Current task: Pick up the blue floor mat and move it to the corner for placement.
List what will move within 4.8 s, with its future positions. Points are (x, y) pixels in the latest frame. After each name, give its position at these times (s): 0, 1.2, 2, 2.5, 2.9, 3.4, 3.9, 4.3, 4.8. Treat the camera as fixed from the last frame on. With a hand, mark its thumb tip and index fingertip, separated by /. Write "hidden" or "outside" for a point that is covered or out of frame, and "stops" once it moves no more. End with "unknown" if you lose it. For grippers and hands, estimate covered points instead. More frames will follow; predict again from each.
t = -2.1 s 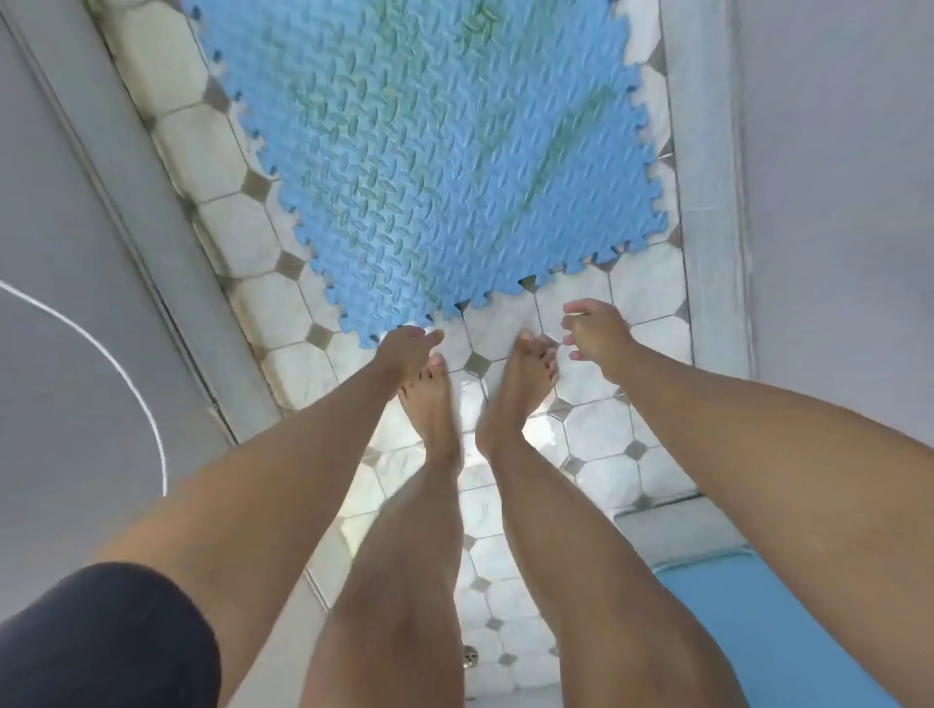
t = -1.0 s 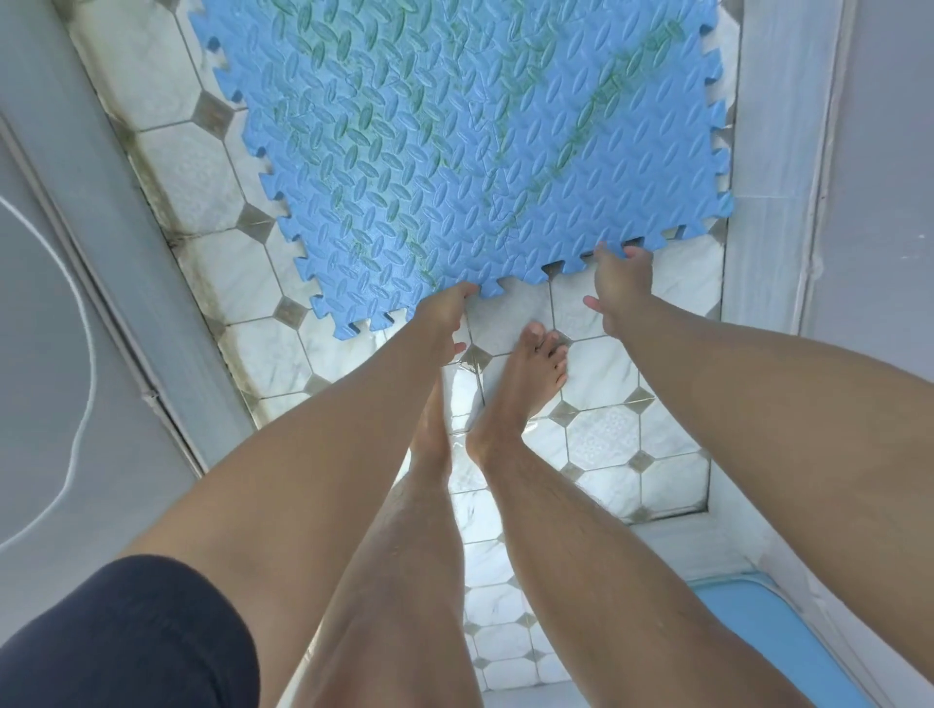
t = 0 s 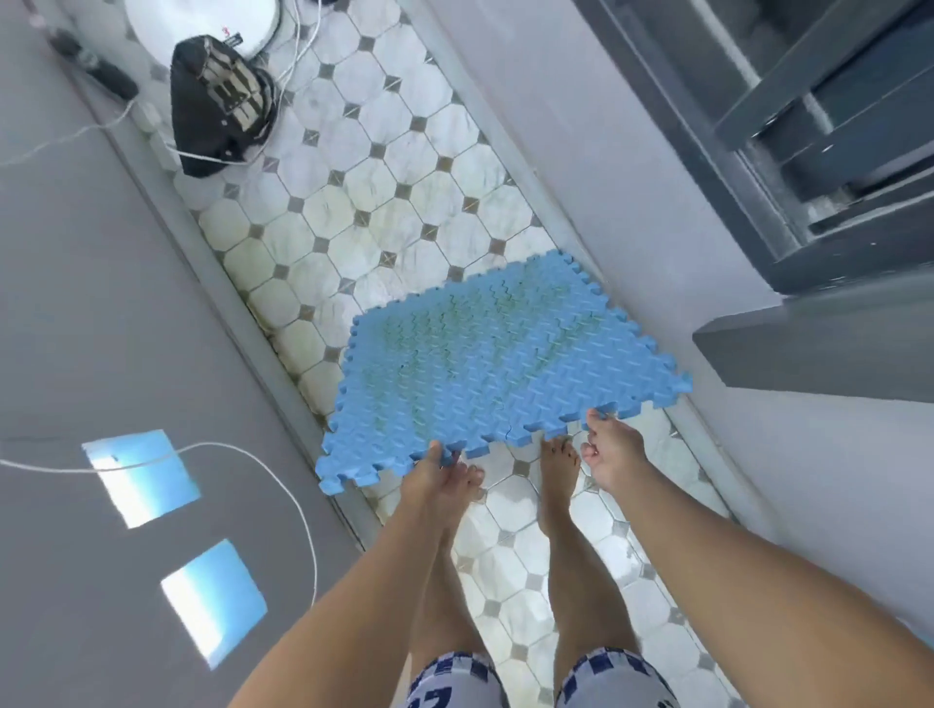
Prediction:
blue foam floor mat: (482, 358) outside outside outside outside (613, 690) stops
left hand: (443, 449)/(451, 457) outside outside outside outside outside outside unknown
right hand: (583, 416)/(590, 419) outside outside outside outside outside outside outside outside

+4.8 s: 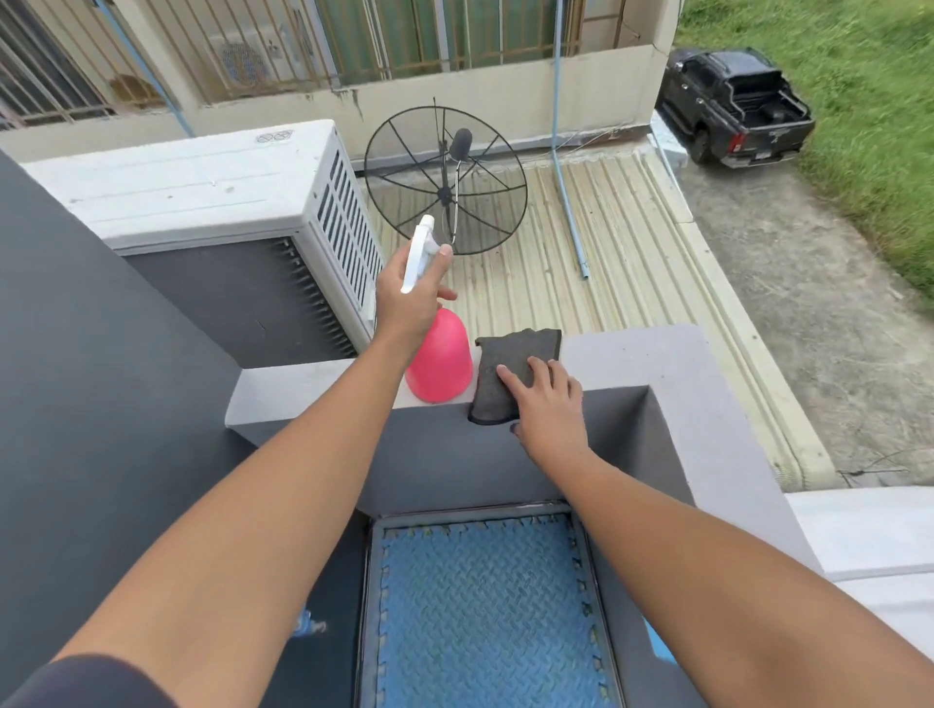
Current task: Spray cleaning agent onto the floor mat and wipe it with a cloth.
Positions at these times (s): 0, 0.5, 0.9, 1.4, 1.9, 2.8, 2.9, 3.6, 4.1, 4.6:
pink spray bottle: (436, 339) (408, 489) (389, 698) outside outside outside outside outside outside outside
dark gray and yellow cloth: (514, 371) (518, 444) (508, 637) outside (499, 634) (500, 655) (500, 656) (510, 647) (506, 650) (503, 655)
left hand: (449, 248)/(444, 243) (404, 415)/(418, 400) (400, 629)/(414, 621) outside (426, 700)/outside outside outside outside outside outside
right hand: (524, 431)/(510, 374) (516, 472)/(520, 478) (523, 625)/(519, 614) (521, 698)/(516, 699) (499, 634)/(495, 631) (494, 652)/(491, 648) (494, 652)/(491, 648) (505, 643)/(504, 637) (502, 646)/(500, 641) (499, 650)/(496, 648)

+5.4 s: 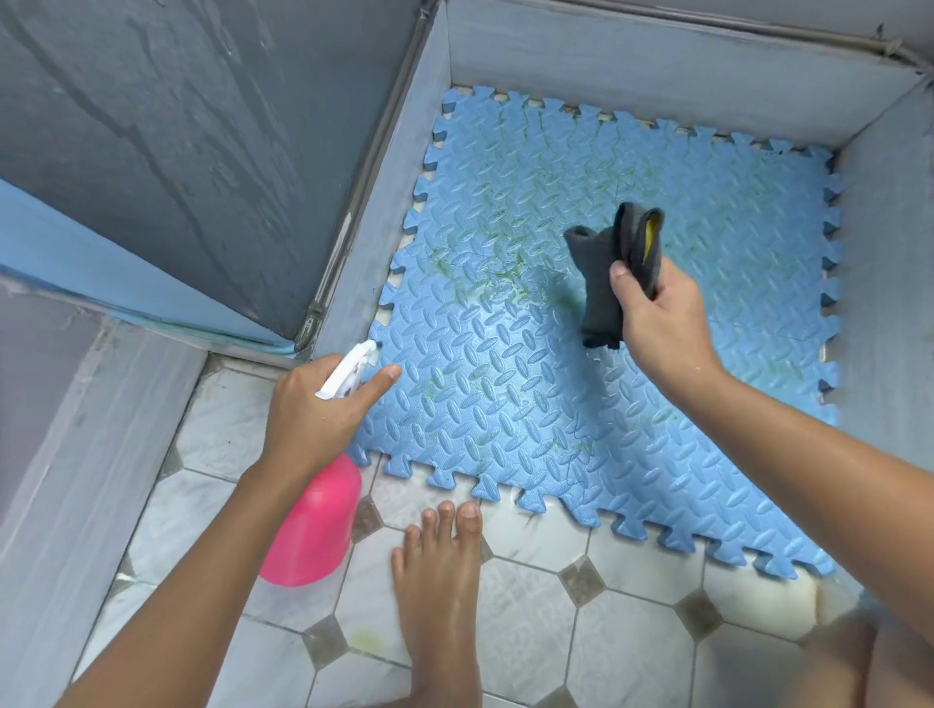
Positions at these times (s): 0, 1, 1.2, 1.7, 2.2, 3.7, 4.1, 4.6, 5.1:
pink spray bottle: (315, 504) (315, 508) (314, 507) (329, 508) (360, 474) (455, 427) (461, 432) (448, 403) (490, 306)
dark gray and yellow cloth: (613, 273) (512, 270) (434, 375) (584, 294) (619, 367) (767, 350) (617, 442) (763, 300) (765, 294)
left hand: (394, 369)/(335, 400) (395, 376)/(366, 396) (388, 370)/(366, 386) (431, 385)/(392, 406) (459, 344)/(456, 379) (583, 327)/(553, 351) (603, 336)/(549, 353) (570, 289)/(528, 311) (628, 214)/(564, 233)
right hand: (618, 265)/(609, 272) (510, 315)/(497, 273) (457, 426)/(419, 394) (580, 352)/(559, 305) (662, 398)/(613, 380) (782, 362)/(788, 347) (624, 485)/(616, 457) (753, 303)/(782, 288) (758, 277)/(787, 285)

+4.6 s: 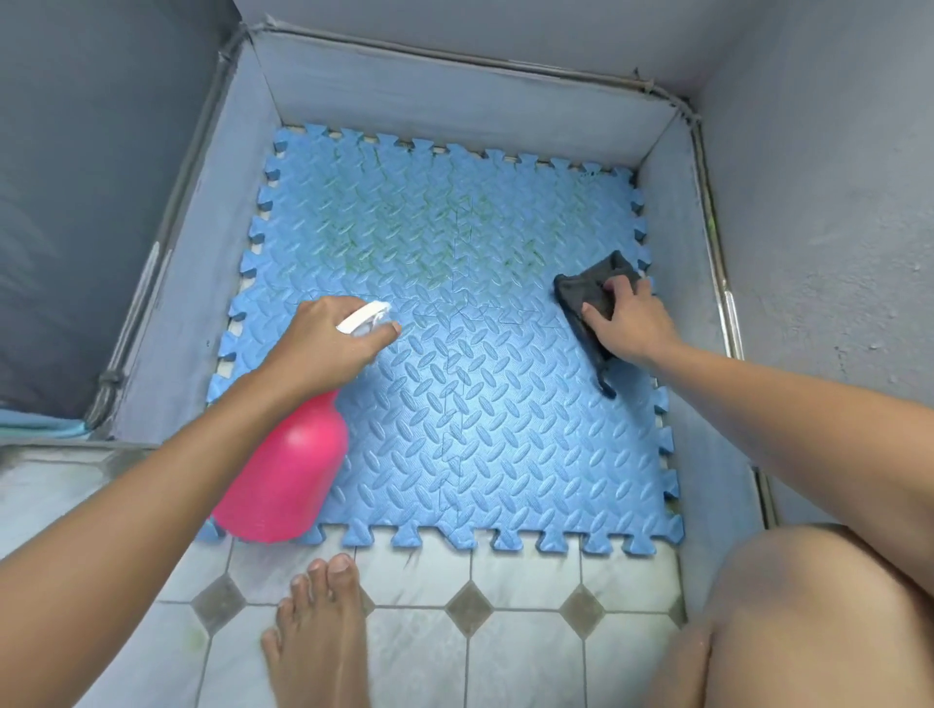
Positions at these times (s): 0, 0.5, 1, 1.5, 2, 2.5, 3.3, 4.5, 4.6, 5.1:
pink spray bottle: (289, 455) (327, 345) (356, 301) (364, 292) (345, 307) (354, 313) (345, 315) (270, 373) (262, 376) (249, 391)
dark gray and yellow cloth: (595, 304) (598, 298) (601, 295) (602, 290) (482, 273) (607, 194) (455, 165) (557, 173) (558, 173) (514, 170)
left hand: (401, 318)/(369, 345) (449, 240)/(396, 263) (471, 208)/(418, 229) (479, 212)/(433, 223) (436, 204)/(396, 221) (451, 209)/(407, 231) (425, 203)/(390, 225) (362, 259)/(314, 281) (359, 264)/(311, 294) (319, 251)/(277, 287)
right hand: (587, 308)/(610, 290) (590, 284)/(614, 288) (591, 278)/(615, 280) (596, 274)/(614, 279) (484, 288)/(483, 272) (610, 204)/(617, 195) (453, 174)/(452, 157) (556, 187)/(557, 169) (555, 186)/(557, 168) (510, 182)/(508, 165)

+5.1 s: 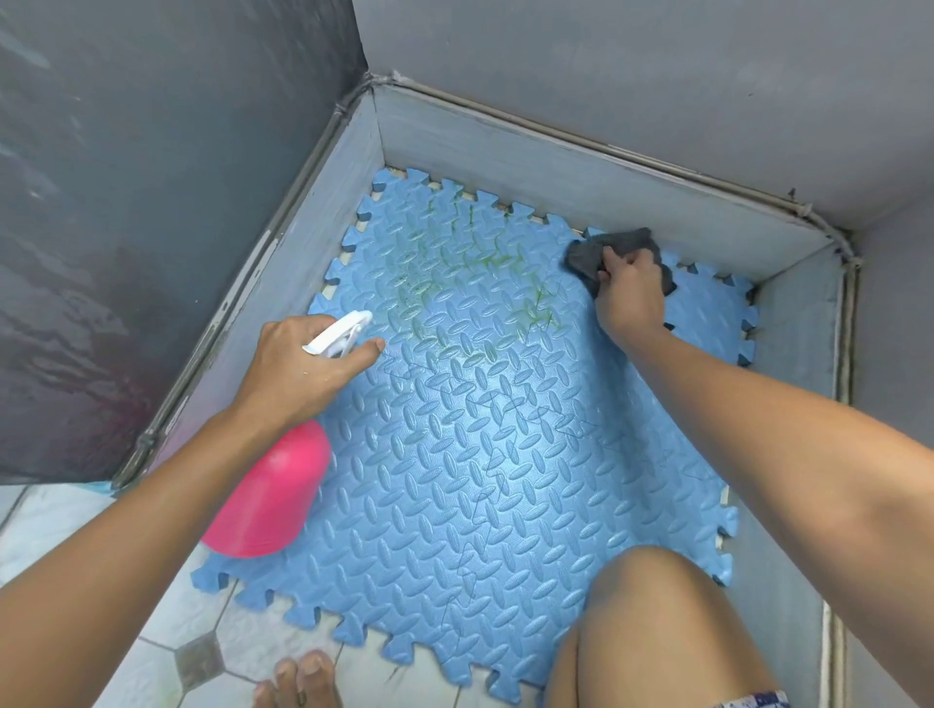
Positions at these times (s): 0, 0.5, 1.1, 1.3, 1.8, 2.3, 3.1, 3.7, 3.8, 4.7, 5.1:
pink spray bottle: (274, 474) (268, 467) (264, 472) (261, 478) (264, 485) (285, 423) (292, 411) (294, 416) (291, 426) (268, 410) (230, 461)
dark gray and yellow cloth: (616, 260) (527, 311) (407, 466) (474, 323) (517, 311) (567, 266) (565, 267) (566, 268) (566, 268) (489, 221) (386, 270)
left hand: (381, 335)/(331, 360) (361, 321)/(324, 352) (350, 325)/(317, 353) (349, 329)/(317, 359) (366, 338)/(313, 373) (381, 280)/(327, 307) (399, 282)/(351, 311) (412, 304)/(363, 322) (404, 307)/(356, 334) (302, 282)/(277, 295) (270, 333)/(246, 346)
right hand: (608, 272)/(610, 251) (541, 332)/(528, 308) (443, 477)/(400, 474) (484, 343)/(472, 327) (537, 287)/(541, 262) (533, 279)/(557, 246) (534, 280)/(554, 250) (534, 279)/(555, 250) (535, 279)/(555, 250) (443, 227)/(463, 198) (345, 323)/(334, 287)

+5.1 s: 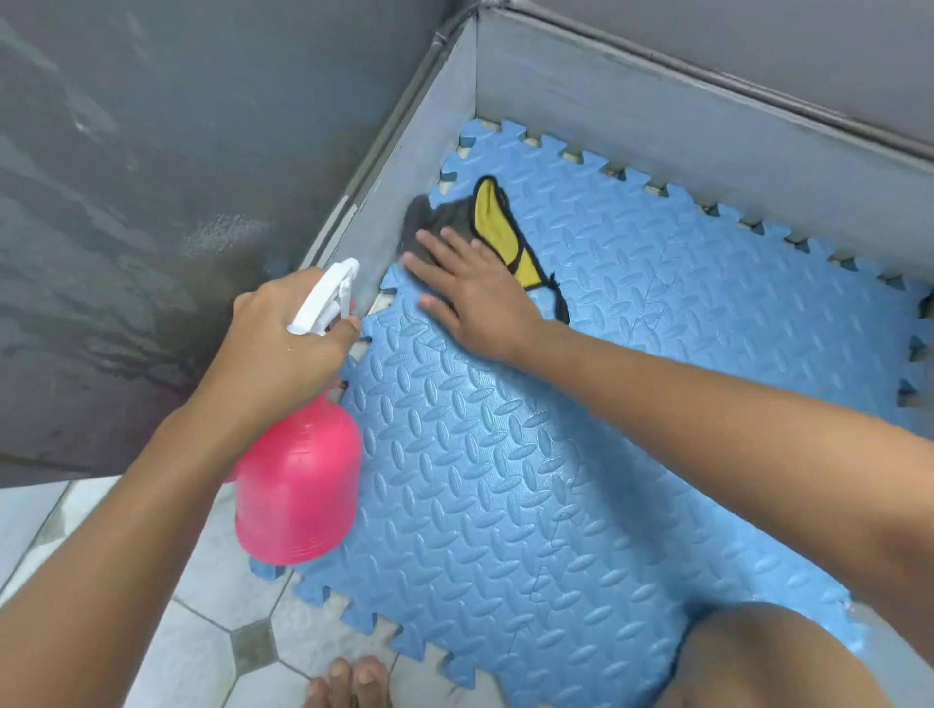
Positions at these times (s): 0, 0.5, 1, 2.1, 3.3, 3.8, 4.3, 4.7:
pink spray bottle: (299, 455) (295, 461) (294, 466) (361, 455) (253, 547) (112, 554) outside outside
dark gray and yellow cloth: (474, 241) (574, 167) (441, 402) (654, 359) (472, 471) (434, 257) (289, 500) (284, 497)
left hand: (348, 310)/(321, 324) (353, 299)/(341, 317) (356, 297)/(340, 315) (512, 338)/(462, 340) (297, 390)/(288, 418) unknown
right hand: (424, 300)/(413, 258) (552, 196)/(577, 162) (453, 453)/(435, 413) (664, 401)/(650, 360) (511, 491)/(466, 472) (413, 300)/(420, 264) (298, 554)/(275, 519) (318, 499)/(283, 487)

